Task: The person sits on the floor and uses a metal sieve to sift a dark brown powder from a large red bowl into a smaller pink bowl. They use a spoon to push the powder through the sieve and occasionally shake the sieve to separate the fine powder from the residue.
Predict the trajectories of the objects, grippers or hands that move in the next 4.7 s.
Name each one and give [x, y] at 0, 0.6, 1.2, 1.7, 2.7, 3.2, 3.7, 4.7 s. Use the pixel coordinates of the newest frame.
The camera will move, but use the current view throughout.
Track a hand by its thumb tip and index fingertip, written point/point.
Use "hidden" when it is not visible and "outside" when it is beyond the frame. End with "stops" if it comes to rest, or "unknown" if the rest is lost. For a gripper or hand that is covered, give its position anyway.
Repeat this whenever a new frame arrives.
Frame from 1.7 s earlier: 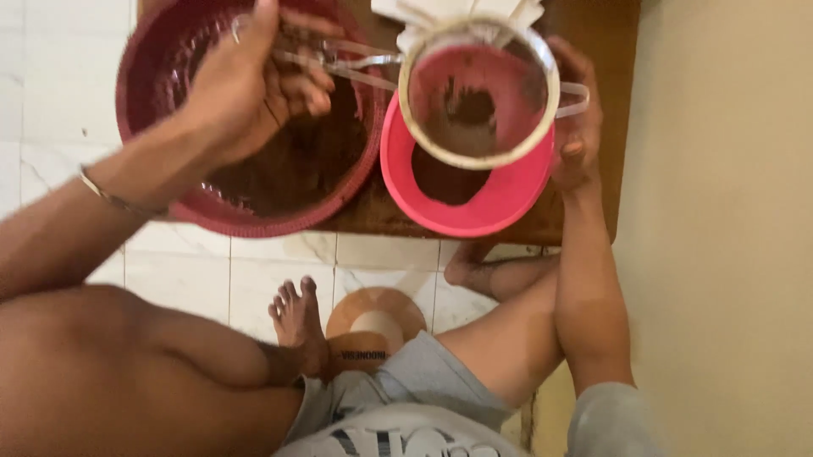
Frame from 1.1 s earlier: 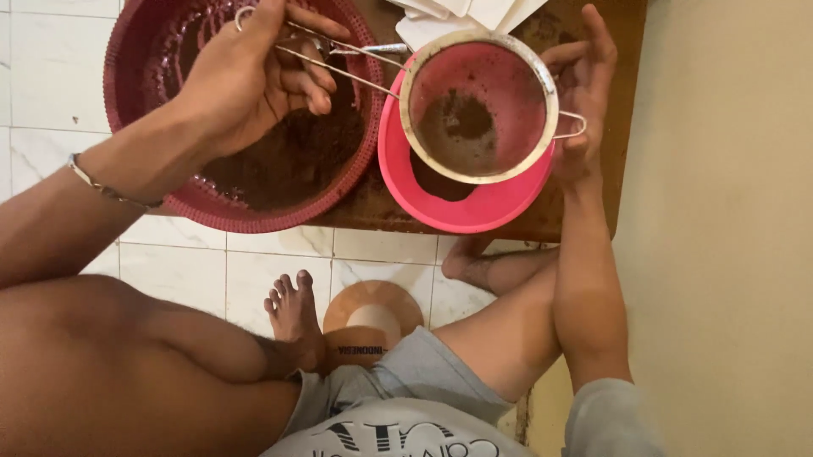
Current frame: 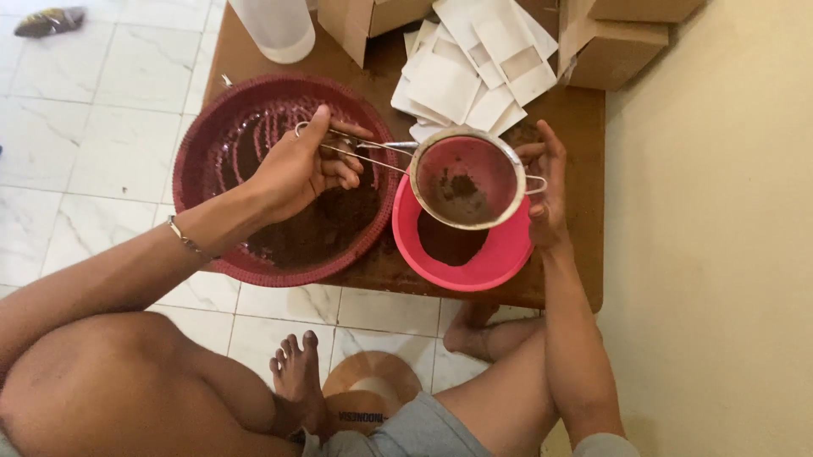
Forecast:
metal wire-handled sieve: [466, 179] [467, 186] [464, 189] [464, 184] [462, 183] [480, 173] [479, 168] [475, 162]
left hand: [319, 106]/[362, 129] [324, 108]/[365, 130] [325, 113]/[366, 136] [322, 111]/[365, 133] [317, 110]/[359, 132] [337, 92]/[377, 116] [350, 89]/[383, 114] [343, 103]/[391, 125]
right hand: [535, 211]/[541, 119] [529, 213]/[540, 125] [528, 216]/[538, 124] [533, 213]/[539, 123] [531, 221]/[535, 132] [534, 218]/[551, 141] [550, 222]/[557, 137] [562, 195]/[575, 145]

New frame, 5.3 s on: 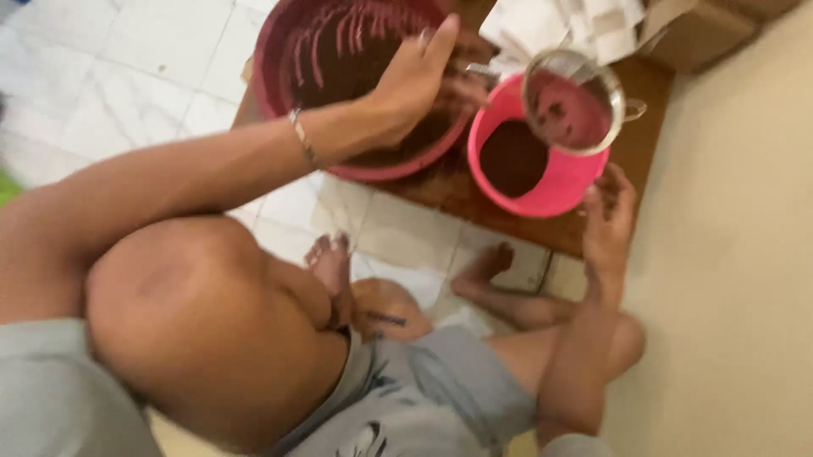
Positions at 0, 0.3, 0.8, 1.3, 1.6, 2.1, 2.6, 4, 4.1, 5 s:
metal wire-handled sieve: [573, 103] [597, 133] [474, 106] [395, 79] [396, 88] [349, 37] [328, 45] [311, 14] [317, 17] [323, 27]
metal spoon: [474, 69] [474, 69] [474, 69] [474, 69] [474, 69] [474, 69] [474, 69] [416, 20] [411, 20] [436, 52]
left hand: [453, 23]/[489, 55] [483, 91]/[495, 106] [294, 79]/[347, 71] [257, 52]/[306, 60] [249, 40]/[309, 57] [206, 21]/[264, 24] [173, 12]/[236, 26] [162, 15]/[221, 17] [164, 12]/[225, 15] [171, 8]/[236, 18]
right hand: [589, 192]/[607, 169] [469, 298]/[469, 265] [426, 316]/[427, 277] [382, 298]/[393, 271] [382, 257]/[391, 234] [427, 194]/[441, 167] [472, 103]/[490, 75] [446, 41]/[444, 33] [442, 39]/[439, 32] [474, 69]/[467, 54]

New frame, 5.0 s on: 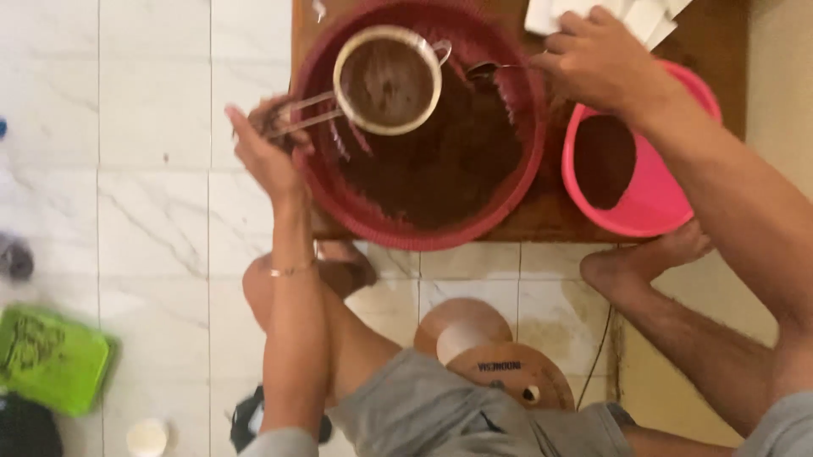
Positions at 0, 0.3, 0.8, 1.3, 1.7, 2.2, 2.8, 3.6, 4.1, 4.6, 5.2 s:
metal wire-handled sieve: [387, 80] [382, 75] [392, 76] [393, 78] [395, 85] [395, 81] [393, 86] [347, 61] [360, 70] [360, 64] [361, 81]
metal spoon: [508, 66] [513, 68] [526, 148] [528, 135] [520, 133] [515, 129] [436, 104] [478, 122] [498, 130] [502, 70] [506, 153]
left hand: [224, 115]/[287, 97] [215, 119]/[283, 94] [222, 116]/[292, 90] [226, 120]/[290, 94] [231, 121]/[294, 95] [228, 118]/[295, 94] [234, 117]/[302, 98] [182, 132]/[248, 97] [197, 127]/[264, 98] [198, 127]/[261, 97] [199, 132]/[261, 108]
right hand: [551, 71]/[537, 55] [549, 79]/[547, 71] [547, 153]/[547, 153] [545, 161]/[538, 153] [538, 164]/[529, 154] [533, 155]/[523, 146] [466, 142]/[458, 122] [479, 64]/[473, 56] [537, 143]/[529, 132] [523, 91]/[518, 82] [525, 162]/[534, 166]

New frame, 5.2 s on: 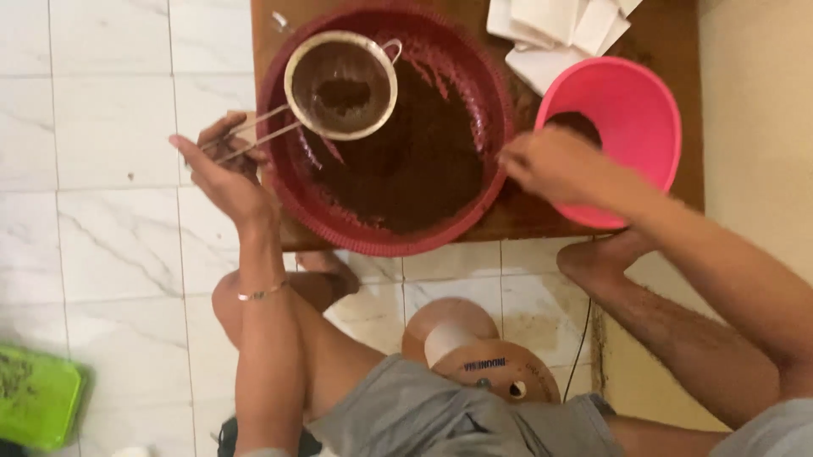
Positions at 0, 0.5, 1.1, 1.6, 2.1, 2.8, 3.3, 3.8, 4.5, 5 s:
metal wire-handled sieve: [340, 85] [344, 79] [354, 83] [354, 86] [357, 84] [353, 88] [345, 86] [340, 86] stops
metal spoon: [490, 156] [499, 160] [498, 105] [502, 168] [498, 148] [492, 115] [493, 115] [478, 105] [456, 90] [438, 112]
left hand: [169, 142]/[236, 115] [170, 140]/[240, 110] [185, 136]/[252, 107] [183, 136]/[252, 105] [185, 136]/[254, 105] [182, 139]/[251, 108] [174, 142]/[243, 107] [165, 146]/[234, 108] stops
right hand: [508, 163]/[517, 167] [521, 164]/[537, 173] [528, 124]/[528, 119] [528, 182]/[536, 181] [521, 102]/[522, 100] [515, 135]/[514, 131] [513, 119]/[510, 117] [452, 82]/[448, 81] [471, 96]/[466, 92] [471, 122]/[451, 110]

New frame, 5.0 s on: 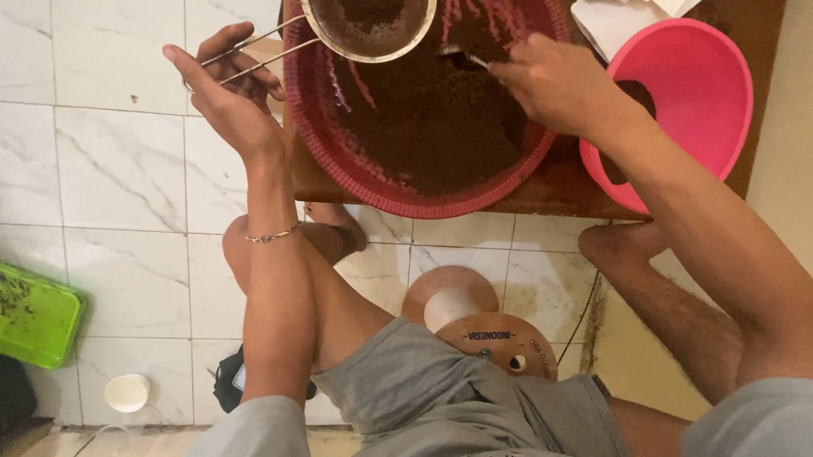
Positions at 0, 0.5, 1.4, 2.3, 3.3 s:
metal wire-handled sieve: [368, 9] outside outside [355, 6] [374, 21]
metal spoon: [476, 60] [468, 58] [452, 56] [492, 11] [505, 29]
left hand: [165, 59]/[245, 25] [158, 62]/[237, 26] [153, 56]/[234, 23] [147, 57]/[233, 33] [169, 67]/[251, 36]
right hand: [511, 75]/[491, 59] [489, 8]/outside [479, 81]/[467, 66] [515, 14]/[510, 18] [536, 23]/[545, 37]

